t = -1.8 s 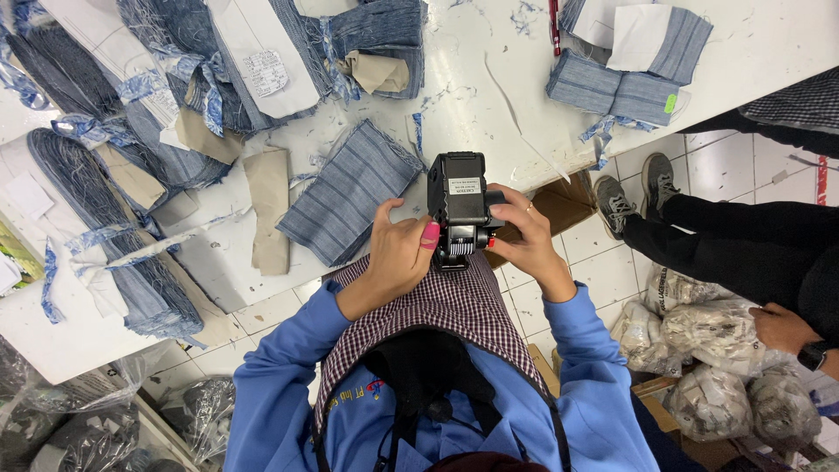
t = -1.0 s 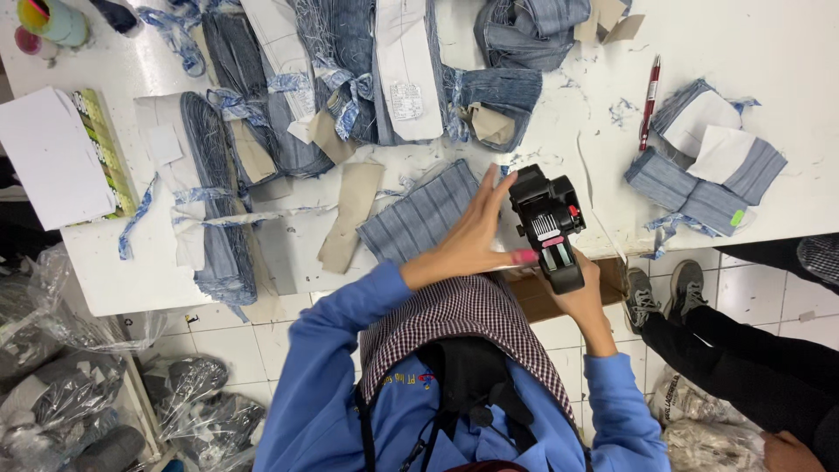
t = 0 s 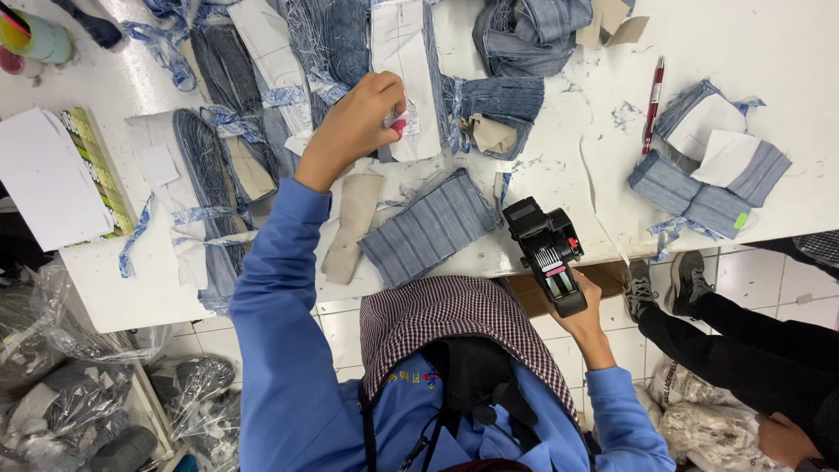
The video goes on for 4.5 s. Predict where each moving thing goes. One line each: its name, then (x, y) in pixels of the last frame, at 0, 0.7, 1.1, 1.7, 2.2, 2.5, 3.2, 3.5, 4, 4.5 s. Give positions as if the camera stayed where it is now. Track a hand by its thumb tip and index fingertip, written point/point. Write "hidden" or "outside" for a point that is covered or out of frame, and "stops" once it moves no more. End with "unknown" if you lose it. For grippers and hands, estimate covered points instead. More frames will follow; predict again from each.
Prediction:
black label gun: (547, 250) (528, 278) (527, 277) (525, 277) (518, 267) stops
left hand: (391, 125)/(393, 115) (469, 223)/(474, 213) (480, 221)/(469, 210) (475, 209)/(467, 196) (475, 215)/(474, 191) (473, 213)/(474, 193) (471, 210)/(471, 187) (471, 212)/(471, 185) (478, 208)/(469, 203) (466, 209)/(470, 191)
right hand: (546, 287)/(559, 292) (529, 309)/(540, 308) (528, 310)/(540, 300) (527, 313)/(536, 304) (522, 300)/(532, 297) (521, 299)/(534, 297) (525, 302)/(537, 293) (523, 301)/(535, 294) (531, 301)/(542, 294) (522, 301)/(534, 294)

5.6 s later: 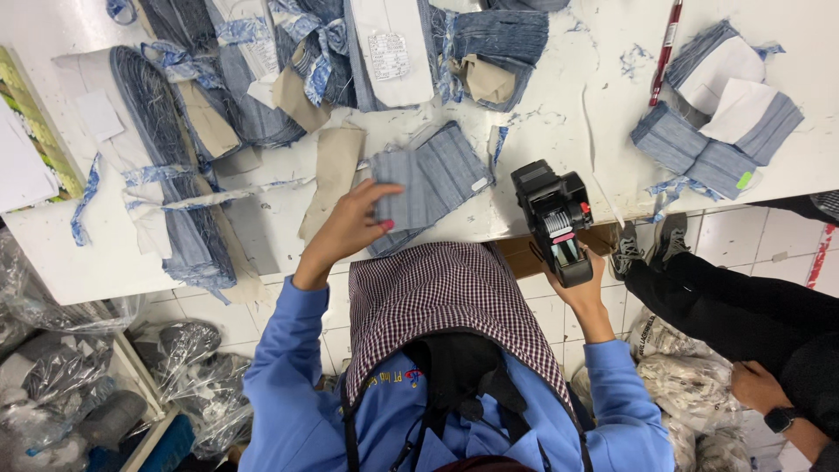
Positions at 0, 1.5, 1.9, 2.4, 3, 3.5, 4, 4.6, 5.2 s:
black label gun: (554, 220) (521, 232) (526, 237) (522, 237) (521, 236) (519, 231) (529, 235) (522, 232) (530, 234)
left hand: (391, 225)/(407, 188) (464, 172)/(470, 136) (475, 168)/(466, 156) (462, 172)/(466, 139) (472, 164)/(465, 153) (478, 166)/(468, 144) (480, 166)/(469, 156) (464, 172)/(471, 148) (475, 166)/(466, 160)
right hand: (544, 265)/(550, 261) (519, 267)/(528, 260) (530, 272)/(540, 272) (526, 274)/(536, 273) (524, 271)/(536, 267) (517, 266)/(531, 265) (528, 271)/(541, 271) (524, 270)/(536, 268) (535, 272)/(547, 275)

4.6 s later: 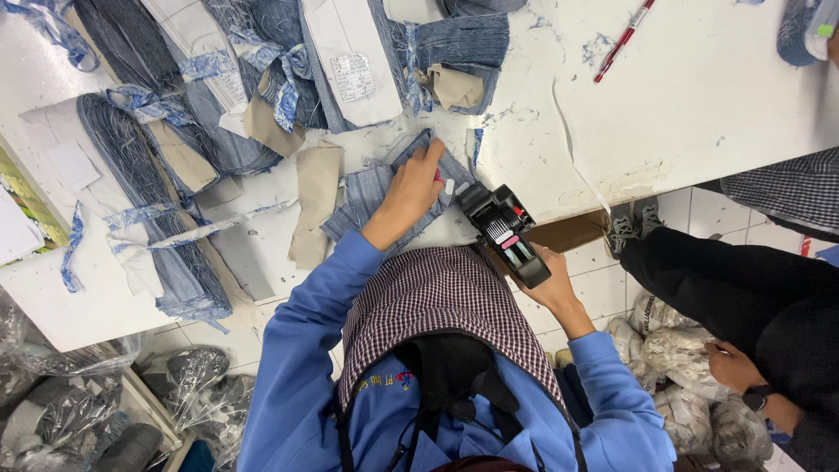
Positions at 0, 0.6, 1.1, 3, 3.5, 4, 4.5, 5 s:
black label gun: (502, 231) (511, 231) (540, 189) (544, 170) (544, 170) (541, 160) (529, 185) (515, 204)
left hand: (435, 179)/(439, 155) (447, 171)/(437, 166) (431, 178)/(438, 173) (432, 178)/(431, 171) (434, 182)/(430, 178) stops
right hand: (509, 267)/(521, 264) (521, 267)/(533, 269) (531, 241)/(547, 245) outside outside (544, 239)/(565, 214) (531, 240)/(546, 242) (517, 254)/(529, 251)

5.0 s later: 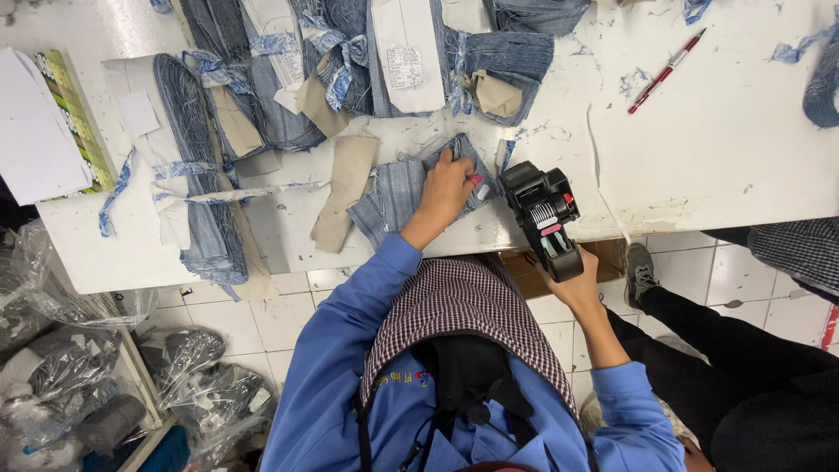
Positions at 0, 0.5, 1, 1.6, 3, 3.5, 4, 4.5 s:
black label gun: (543, 216) (547, 215) (565, 200) (540, 241) (526, 237) (529, 238) (531, 239) (520, 234)
left hand: (476, 180)/(469, 179) (477, 178)/(469, 177) (447, 202)/(443, 196) (471, 188)/(474, 181) (471, 175)/(471, 142) (483, 177)/(467, 175) (481, 176)/(470, 173) (475, 176)/(469, 174)
right hand: (540, 264)/(552, 262) (543, 262)/(555, 262) (551, 251)/(566, 261) (539, 271)/(548, 274) (531, 269)/(542, 270) (534, 273)/(545, 270) (535, 272)/(544, 266) (527, 270)/(537, 267)

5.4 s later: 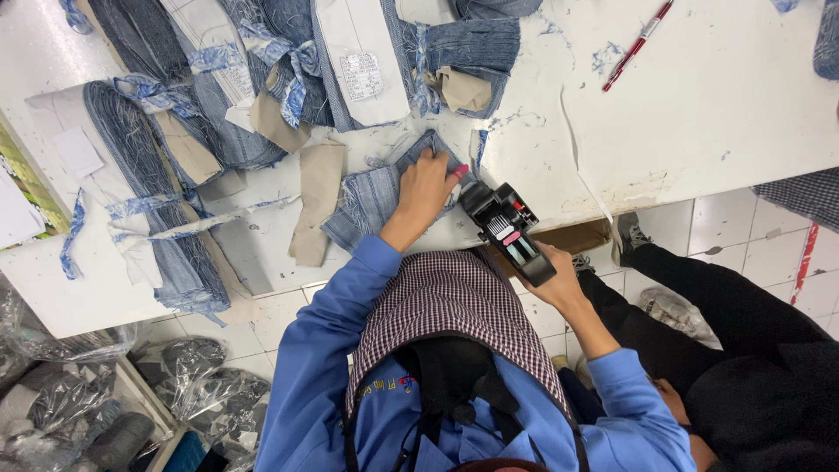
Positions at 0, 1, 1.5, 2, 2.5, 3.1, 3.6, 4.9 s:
black label gun: (506, 228) (509, 233) (509, 231) (563, 166) stops
stack of striped denim pieces: (392, 194) (393, 194) (393, 195) (389, 203) (391, 218) (720, 125) (710, 174) hidden
long beige fabric piece: (319, 205) (319, 205) (319, 205) (319, 205) (319, 205) (319, 205) (319, 205) (700, 61)
left hand: (457, 173)/(443, 166) (456, 174)/(444, 176) (453, 177)/(444, 183) (373, 242)/(306, 225) (397, 241)/(352, 226) (696, 127)/(639, 92) (531, 202)/(539, 168) (262, 170)/(259, 149)
right hand: (514, 264)/(527, 263) (515, 271)/(528, 259) (517, 269)/(529, 260) (546, 211)/(606, 165) (423, 205)/(434, 164) (737, 126)/(765, 107) unknown

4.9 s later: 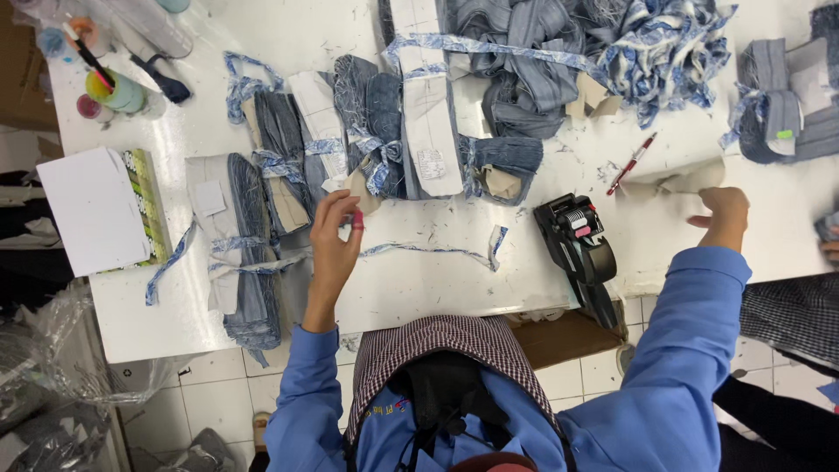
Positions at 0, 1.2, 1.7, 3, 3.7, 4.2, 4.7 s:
small denim bundle with beige piece: (502, 169) (405, 268) (407, 270) (397, 263) (411, 270) (409, 269) (416, 273)
blue-white patterned tie strip: (471, 170) (393, 266) (389, 276) (427, 291) (427, 291) (427, 291) (515, 262)
left hand: (359, 216)/(362, 201) (410, 300)/(383, 254) (402, 299)/(381, 269) (381, 282)/(367, 253) (415, 269)/(405, 225) (433, 292)/(445, 256) (428, 298)/(434, 267)
right hand: (689, 197)/(712, 185) (402, 293)/(403, 280) (412, 275)/(419, 264) (505, 274)/(513, 264) (436, 268)/(456, 263) (514, 278)/(528, 257) (518, 262)/(508, 265)

